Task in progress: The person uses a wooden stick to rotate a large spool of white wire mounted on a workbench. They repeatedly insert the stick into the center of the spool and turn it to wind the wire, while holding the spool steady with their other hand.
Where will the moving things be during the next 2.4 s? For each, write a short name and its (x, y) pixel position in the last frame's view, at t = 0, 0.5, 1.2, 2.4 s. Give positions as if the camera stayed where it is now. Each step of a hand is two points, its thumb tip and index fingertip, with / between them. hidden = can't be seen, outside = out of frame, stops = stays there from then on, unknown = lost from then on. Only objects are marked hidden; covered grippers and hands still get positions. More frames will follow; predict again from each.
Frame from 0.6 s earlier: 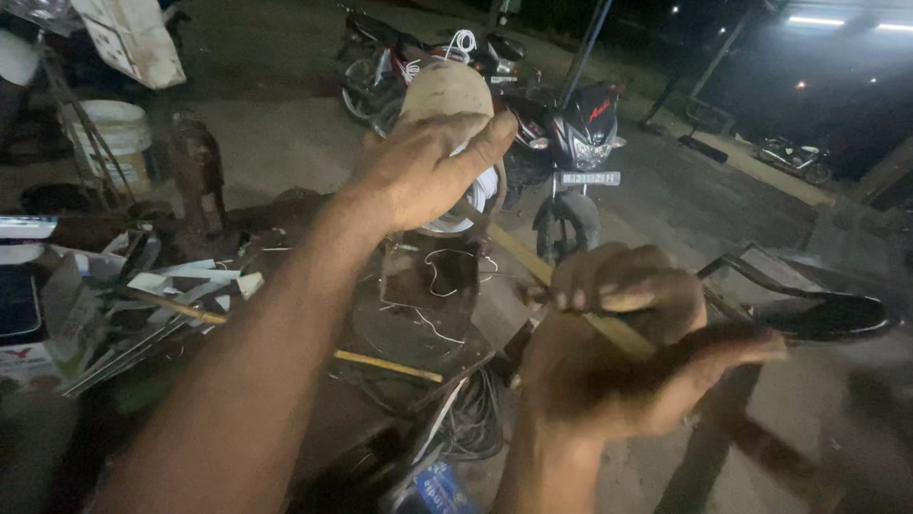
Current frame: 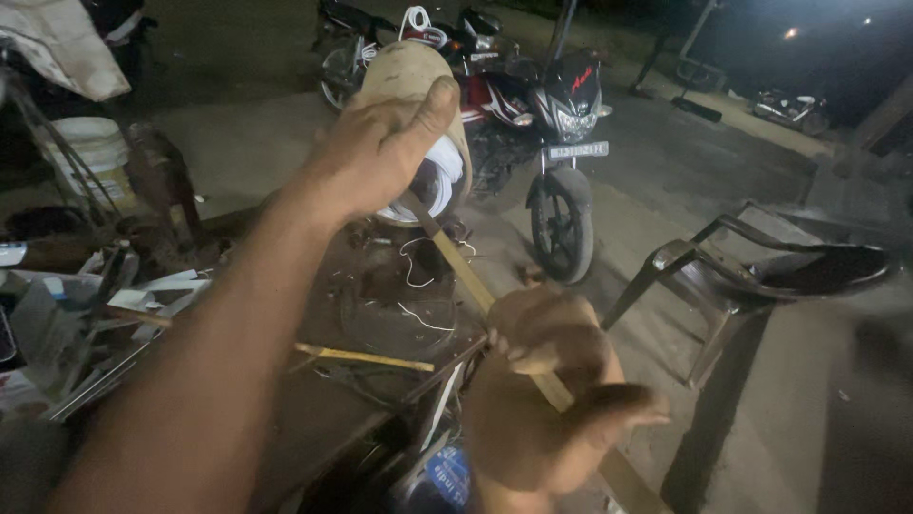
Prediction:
long flat wooden stick: (535, 368) (479, 268) (611, 375) (646, 180)
left hand: (440, 94)/(447, 128) (419, 70)/(444, 132) (332, 137)/(339, 116) (397, 275)/(353, 214)
right hand: (654, 414)/(515, 379) (482, 195)/(430, 213) (856, 510)/(679, 491) (733, 54)/(560, 155)

